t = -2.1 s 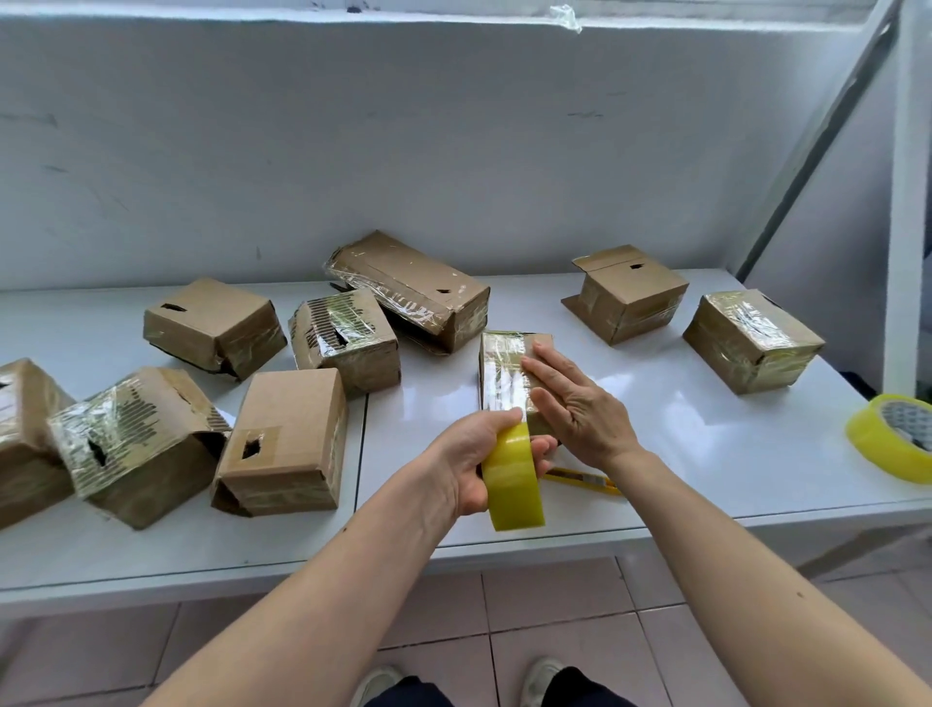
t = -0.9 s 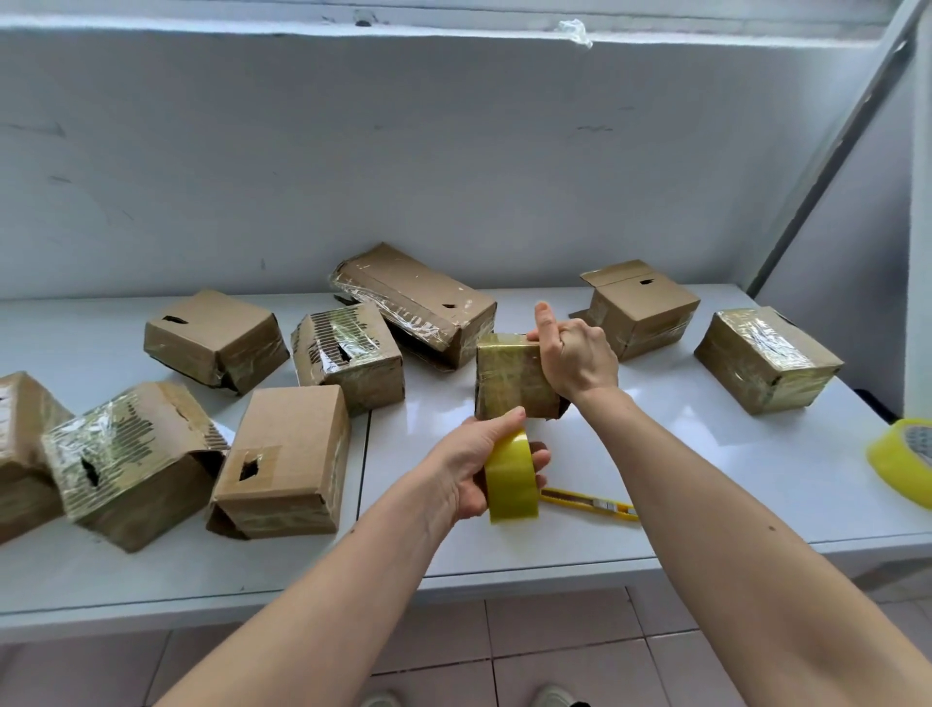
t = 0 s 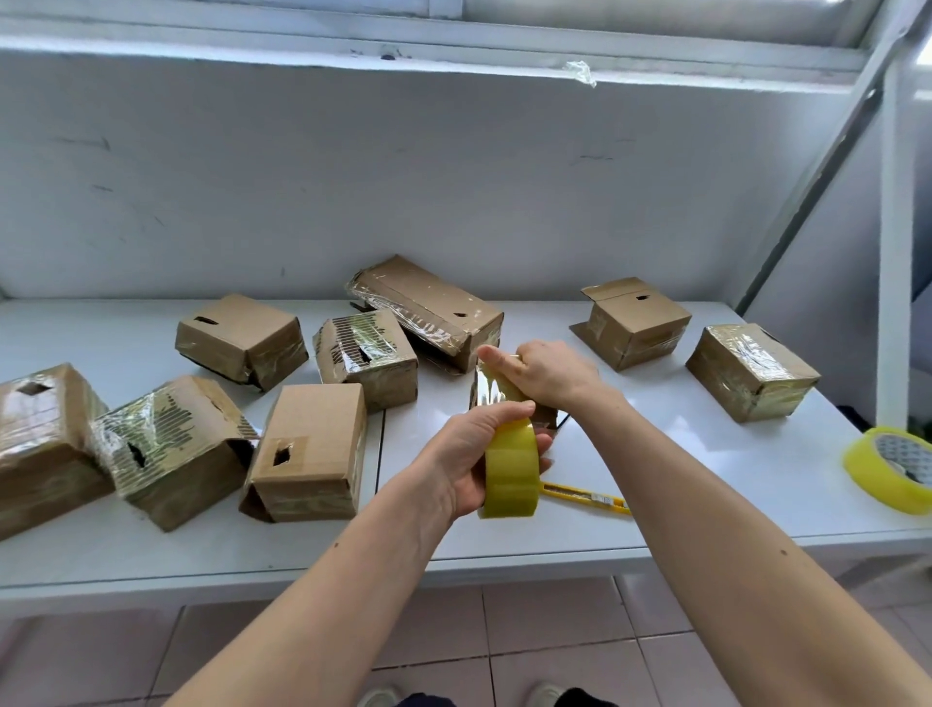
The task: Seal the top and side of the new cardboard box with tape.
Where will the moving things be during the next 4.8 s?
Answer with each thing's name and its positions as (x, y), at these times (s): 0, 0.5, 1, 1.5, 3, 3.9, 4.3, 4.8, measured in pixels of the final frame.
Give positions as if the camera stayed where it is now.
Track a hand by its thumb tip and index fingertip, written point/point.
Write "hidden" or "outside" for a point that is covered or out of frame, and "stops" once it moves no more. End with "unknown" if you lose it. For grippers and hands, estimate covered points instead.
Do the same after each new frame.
small taped cardboard box: (510, 394) (516, 394) (508, 391) (508, 393) (506, 402) (498, 418) (494, 411) (490, 388)
yellow packing tape roll: (511, 468) (498, 475) (493, 456) (488, 472) (461, 536) (478, 525) (478, 519) (489, 475)
left hand: (541, 414)/(539, 422) (516, 411)/(512, 420) (515, 419)/(511, 406) (508, 422)/(497, 426) (495, 478)/(491, 479) (509, 459)/(501, 460) (506, 451)/(504, 457) (506, 433)/(508, 434)
right hand: (477, 349)/(523, 383) (481, 339)/(525, 375) (497, 355)/(498, 347) (489, 378)/(504, 337) (493, 334)/(512, 365) (453, 371)/(480, 335) (509, 387)/(495, 377) (524, 349)/(507, 365)

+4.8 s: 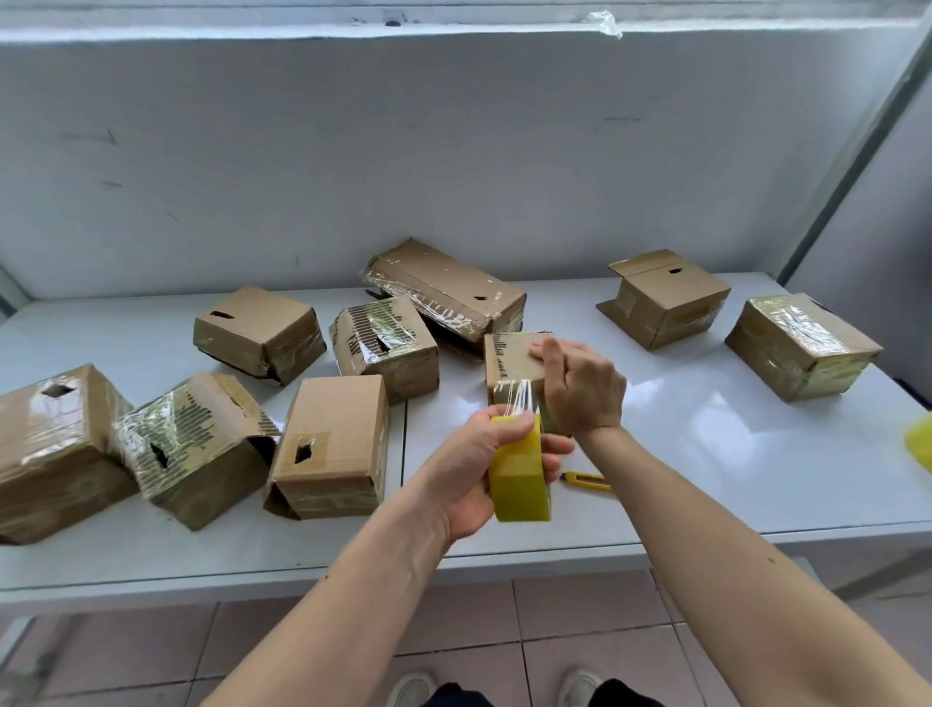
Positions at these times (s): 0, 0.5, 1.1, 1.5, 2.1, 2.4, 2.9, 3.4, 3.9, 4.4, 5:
small taped cardboard box: (518, 376) (532, 356) (526, 377) (517, 389) (534, 366) (534, 366) (534, 366) (534, 366) (527, 368) (536, 367) (536, 365)
yellow packing tape roll: (520, 469) (534, 460) (531, 475) (507, 467) (503, 445) (508, 448) (507, 447) (505, 450) (502, 450) (486, 458) (483, 456)
yellow utility knife: (588, 481) (588, 481) (588, 481) (588, 481) (588, 481) (607, 489) (559, 400) (562, 401) (533, 352) (538, 338) (529, 331)
left hand: (537, 424)/(539, 425) (555, 415)/(535, 403) (559, 404)/(532, 403) (528, 420)/(519, 414) (523, 397)/(502, 381) (519, 398)/(506, 382) (524, 403)/(509, 382) (522, 406)/(509, 379) (524, 404)/(516, 388) (505, 411)/(513, 411) (499, 414)/(502, 410)
right hand: (552, 333)/(534, 350) (558, 274)/(546, 317) (501, 305)/(517, 328) (486, 316)/(504, 324) (596, 375)/(604, 374) (599, 479)/(599, 471) (564, 387)/(559, 385) (575, 378)/(562, 377) (505, 361)/(521, 326) (517, 355)/(530, 312) (503, 353)/(530, 312)

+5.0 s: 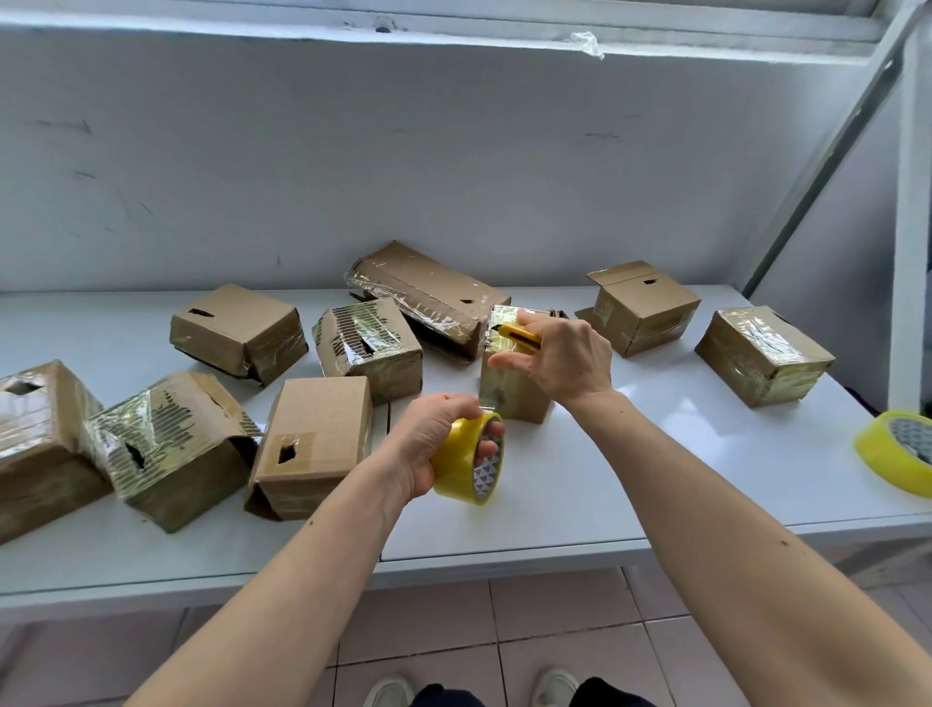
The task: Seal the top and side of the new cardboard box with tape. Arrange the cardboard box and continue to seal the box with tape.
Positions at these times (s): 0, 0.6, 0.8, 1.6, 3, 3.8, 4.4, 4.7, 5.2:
small taped cardboard box: (520, 369) (514, 372) (521, 372) (526, 372) (525, 364) (520, 409) (512, 456) (509, 456) (505, 414)
yellow packing tape roll: (469, 456) (463, 439) (462, 449) (475, 493) (621, 422) stops
yellow utility knife: (517, 335) (498, 305) (519, 297) (542, 435) (622, 414) (631, 425) stops
left hand: (484, 416)/(486, 412) (475, 392)/(468, 393) (473, 401)/(466, 402) (486, 447)/(484, 441) (508, 387)/(488, 298) (517, 442)/(494, 355) (467, 383)/(473, 390) (461, 385)/(478, 393) (456, 369)/(464, 378)
right hand: (488, 356)/(514, 318) (487, 306)/(523, 325) (496, 295)/(536, 317) (556, 441)/(553, 443) (590, 375)/(599, 358) (500, 321)/(504, 337) (484, 359)/(495, 375) (481, 359)/(493, 373) (507, 387)/(520, 385)

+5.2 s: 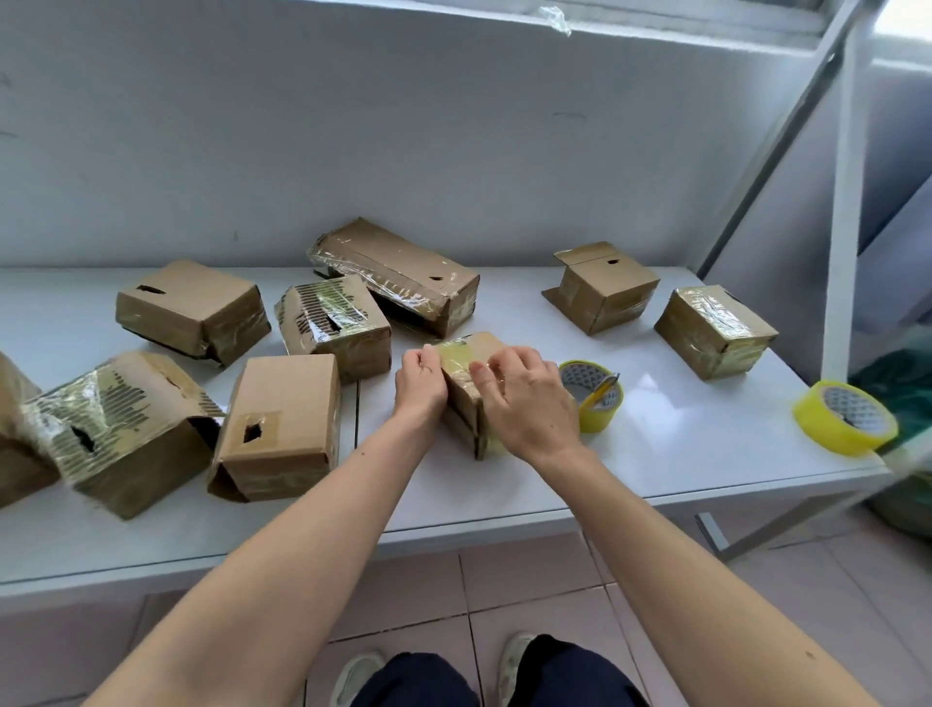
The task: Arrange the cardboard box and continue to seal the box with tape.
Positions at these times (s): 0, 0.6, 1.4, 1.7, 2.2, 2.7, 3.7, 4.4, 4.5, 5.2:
small taped cardboard box: (476, 389) (476, 403) (479, 455) (481, 450) (499, 442) (471, 438) (478, 429) (487, 444) stops
yellow packing tape roll: (590, 395) (590, 395) (590, 395) (590, 395) (590, 395) (590, 395) (590, 395) (581, 386) (586, 365) (477, 365)
yellow utility knife: (599, 392) (599, 392) (599, 392) (599, 392) (599, 392) (599, 392) (599, 392) (634, 340) (655, 318) (520, 320)
left hand: (426, 346)/(434, 356) (436, 348)/(457, 350) (414, 371)/(426, 367) (437, 378)/(457, 375) (458, 373)/(472, 387) (449, 352)/(442, 381) (456, 379)/(465, 358) (491, 337)/(481, 314) (518, 340)/(506, 318) (485, 331)/(490, 337)
right hand: (478, 362)/(490, 360) (455, 307)/(464, 333) (447, 354)/(455, 367) (456, 356)/(463, 360) (499, 374)/(521, 362) (484, 406)/(475, 390) (544, 411)/(556, 402) (575, 351)/(588, 371) (587, 318)/(598, 342) (553, 278)/(586, 259)

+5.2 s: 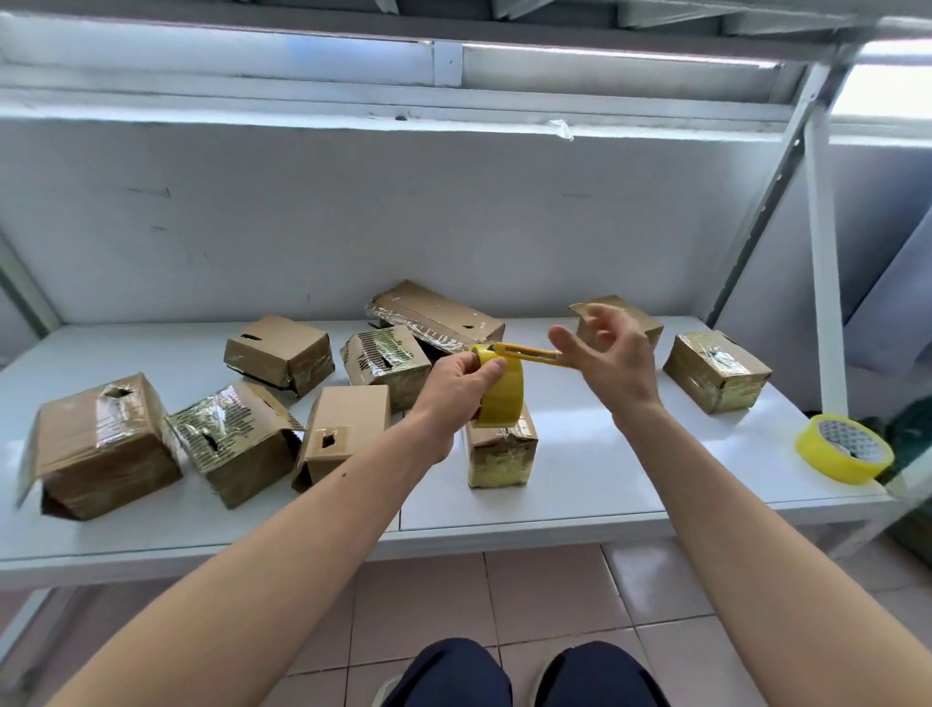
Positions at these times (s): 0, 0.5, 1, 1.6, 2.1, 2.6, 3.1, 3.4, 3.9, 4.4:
small taped cardboard box: (501, 442) (501, 442) (501, 442) (501, 442) (501, 442) (501, 442) (501, 442) (501, 442) (486, 403) (486, 408)
yellow packing tape roll: (498, 386) (489, 402) (496, 419) (508, 531) (514, 491) (507, 483) (502, 483) (500, 477) (498, 488) (496, 497)
yellow utility knife: (530, 353) (501, 360) (515, 350) (524, 324) (503, 337) (499, 347) (498, 360) (518, 334) (499, 376) (499, 375)
left hand: (503, 359)/(507, 365) (497, 390)/(497, 379) (514, 416)/(485, 376) (527, 462)/(525, 478) (517, 441)/(521, 449) (517, 431)/(518, 444) (515, 426)/(505, 439) (514, 418)/(505, 432) (521, 439)/(508, 442) (503, 446)/(497, 457)
right hand: (552, 321)/(580, 308) (504, 365)/(507, 366) (522, 348)/(529, 357) (532, 323)/(546, 330) (501, 339)/(511, 352) (500, 347)/(512, 356) (501, 364)/(508, 366) (508, 337)/(523, 341) (494, 370)/(505, 381) (494, 371)/(501, 385)

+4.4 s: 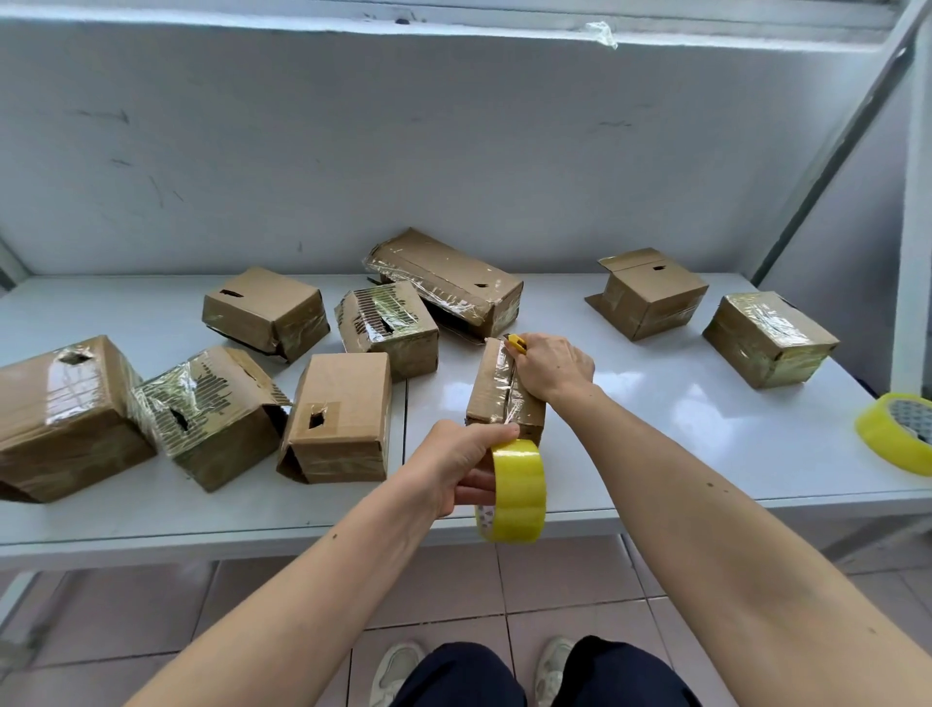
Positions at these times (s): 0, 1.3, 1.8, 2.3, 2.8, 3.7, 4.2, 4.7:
small taped cardboard box: (505, 392) (513, 401) (521, 367) (529, 344) (513, 352) (514, 356) (513, 352) (517, 360)
yellow packing tape roll: (513, 491) (489, 497) (506, 456) (511, 428) (522, 427) (526, 452) (504, 424) (498, 440)
yellow utility knife: (517, 343) (558, 426) (574, 338) (583, 309) (562, 315) (553, 348) (562, 322) (577, 322)
left hand: (523, 432)/(515, 443) (523, 469)/(520, 464) (522, 404)/(529, 419) (530, 384)/(529, 385) (532, 371)/(520, 380) (525, 397)/(534, 422) (525, 389)/(506, 386) (527, 393)/(530, 412)
right hand: (512, 338)/(519, 354) (527, 428)/(526, 382) (552, 331)/(542, 337) (562, 299)/(562, 333) (539, 302)/(540, 335) (518, 369)/(507, 332) (520, 334)/(524, 309) (529, 288)/(542, 327)

